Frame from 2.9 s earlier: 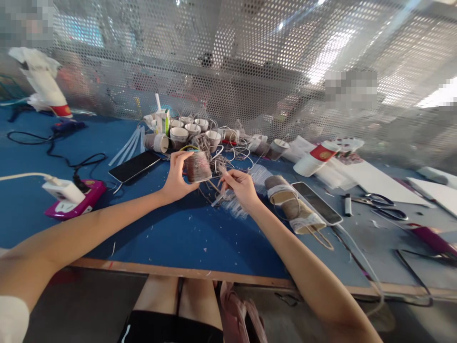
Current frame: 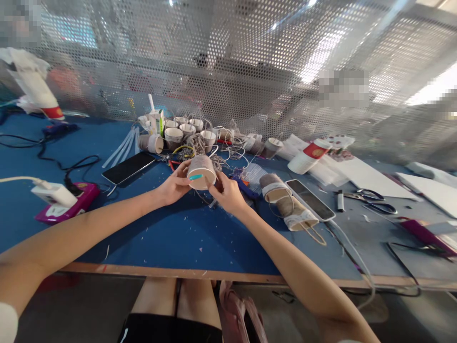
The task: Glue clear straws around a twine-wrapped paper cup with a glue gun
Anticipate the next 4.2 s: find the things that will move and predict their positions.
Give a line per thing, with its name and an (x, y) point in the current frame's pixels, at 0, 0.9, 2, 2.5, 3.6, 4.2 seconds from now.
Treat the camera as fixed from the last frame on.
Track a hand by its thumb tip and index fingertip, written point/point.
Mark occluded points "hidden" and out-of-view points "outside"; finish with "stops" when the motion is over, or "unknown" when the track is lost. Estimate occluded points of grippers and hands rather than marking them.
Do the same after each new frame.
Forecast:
twine-wrapped paper cup: (201, 171) (202, 171) (201, 174) (196, 180) (192, 179) (192, 178)
right hand: (206, 183)/(214, 185) (214, 182)/(211, 179) (210, 183)/(210, 180) (206, 187)/(205, 183) (210, 175)/(218, 191) (209, 177)/(214, 192)

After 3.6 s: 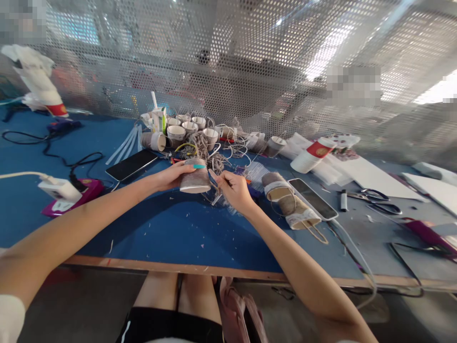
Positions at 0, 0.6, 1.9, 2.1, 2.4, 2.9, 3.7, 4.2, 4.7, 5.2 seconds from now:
twine-wrapped paper cup: (195, 176) (195, 175) (191, 161) (192, 161) (192, 162) (190, 160) (190, 158) (190, 158) (191, 160) (193, 163)
blue hot glue gun: (251, 191) (251, 191) (251, 164) (242, 169) (241, 170) (240, 170) (235, 174) (234, 174) (241, 171) (242, 169)
left hand: (199, 169)/(201, 169) (196, 166)/(201, 167) (189, 164)/(184, 150) (190, 165)/(184, 150) (191, 166)/(184, 149) (190, 165)/(182, 149) (188, 162)/(181, 148) (189, 162)/(181, 148) (190, 165)/(183, 149) (191, 170)/(185, 151)
right hand: (212, 173)/(221, 189) (211, 174)/(217, 190) (234, 160)/(237, 172) (222, 169)/(231, 177) (220, 171)/(229, 178) (218, 174)/(227, 179) (225, 181)/(232, 185) (225, 182)/(233, 187) (229, 177)/(237, 184) (231, 174)/(239, 181)

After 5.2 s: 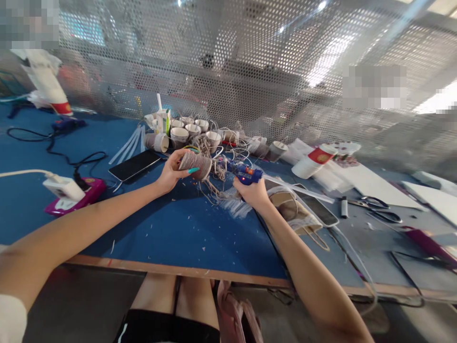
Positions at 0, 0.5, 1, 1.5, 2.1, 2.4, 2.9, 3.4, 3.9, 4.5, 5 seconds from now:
twine-wrapped paper cup: (196, 166) (195, 164) (196, 164) (196, 164) (185, 153) (173, 144) (168, 132) (187, 147) (195, 156) (202, 164) (204, 167)
blue hot glue gun: (245, 173) (239, 182) (242, 185) (247, 191) stops
loose length of twine: (211, 189) (211, 189) (213, 183) (214, 165) (218, 162) (215, 162) (218, 166) (222, 154) (227, 163) (230, 166) (231, 168)
left hand: (193, 172)/(188, 154) (193, 167)/(188, 153) (195, 167)/(189, 156) (194, 165)/(190, 150) (183, 153)/(176, 144) (172, 144)/(167, 140) (165, 131)/(159, 129) (187, 148)/(178, 136) (197, 160)/(190, 144) (199, 170)/(197, 149) (202, 178)/(200, 153)
right hand: (233, 177)/(241, 184) (228, 186)/(241, 162) (222, 175)/(220, 191) (207, 147)/(224, 160) (229, 163)/(238, 155) (220, 161)/(224, 153) (229, 174)/(240, 174) (229, 129)/(234, 148) (222, 121)/(224, 141) (227, 121)/(230, 139) (225, 132)/(229, 146)

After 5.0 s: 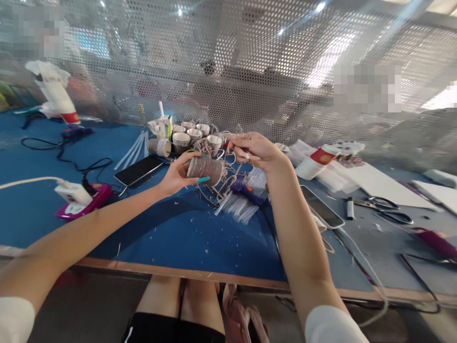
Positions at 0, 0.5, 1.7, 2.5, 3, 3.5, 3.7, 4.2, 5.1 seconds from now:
twine-wrapped paper cup: (205, 171) (207, 172) (206, 184) (203, 191) (198, 162) (192, 163) (193, 162) (194, 165) (197, 169)
blue hot glue gun: (248, 193) (248, 193) (248, 193) (248, 193) (248, 193) (248, 193) (248, 193) (261, 172) (250, 176)
loose length of twine: (231, 171) (231, 171) (224, 168) (219, 171) (215, 174) (206, 191) stops
left hand: (203, 182)/(201, 157) (203, 186)/(202, 161) (201, 180)/(199, 164) (196, 202)/(211, 180) (190, 172)/(199, 151) (182, 166)/(190, 156) (184, 167)/(187, 157) (185, 171)/(189, 162) (184, 171)/(194, 168)
right hand: (224, 137)/(229, 150) (224, 143)/(232, 152) (218, 152)/(226, 161) (209, 157)/(220, 163) (206, 154)/(214, 162) outside/(315, 60) (245, 163)/(252, 151) (251, 177)/(251, 174) (230, 183)/(244, 192)

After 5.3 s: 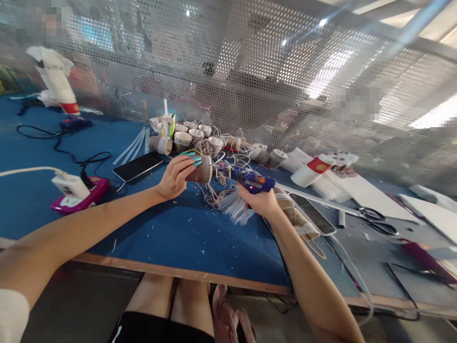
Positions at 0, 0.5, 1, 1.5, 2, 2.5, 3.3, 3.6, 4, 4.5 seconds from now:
twine-wrapped paper cup: (199, 169) (197, 168) (197, 168) (197, 168) (196, 167) (194, 165) (193, 163) (193, 162) (192, 157) (199, 152)
left hand: (187, 171)/(197, 168) (186, 170)/(196, 165) (186, 171)/(195, 164) (187, 171)/(196, 161) (186, 172)/(195, 158) (184, 170)/(192, 154) (187, 169)/(191, 152) (187, 168)/(190, 151) (185, 164)/(190, 146) (197, 164)/(192, 139)
right hand: (233, 186)/(244, 196) (237, 189)/(245, 196) (238, 189)/(246, 197) (238, 190)/(246, 196) (239, 190)/(248, 198) (239, 193)/(246, 199) (237, 195)/(245, 199) (238, 188)/(248, 196) (253, 185)/(258, 178) (206, 189)/(209, 185)

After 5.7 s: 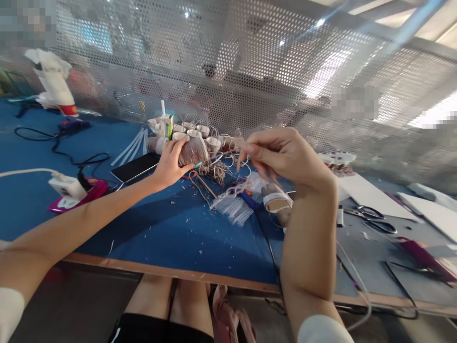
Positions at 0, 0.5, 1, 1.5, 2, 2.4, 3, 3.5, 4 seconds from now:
twine-wrapped paper cup: (193, 152) (202, 161) (208, 170) (210, 174) (211, 175) (209, 173) (207, 171) stops
loose length of twine: (225, 161) (227, 173) (237, 176) (238, 175) (238, 175) (237, 173) (234, 171) stops
left hand: (192, 163)/(188, 137) (199, 171)/(201, 146) (205, 181)/(212, 156) (207, 184)/(215, 162) (207, 185)/(215, 162) (206, 180)/(214, 162) (205, 179)/(209, 163) stops
right hand: (238, 148)/(243, 164) (228, 147)/(227, 167) (244, 125)/(232, 143) (242, 123)/(233, 139) (239, 123)/(230, 138) (234, 127)/(226, 142) (228, 130)/(221, 145) (223, 135)/(218, 148) (227, 133)/(218, 144)

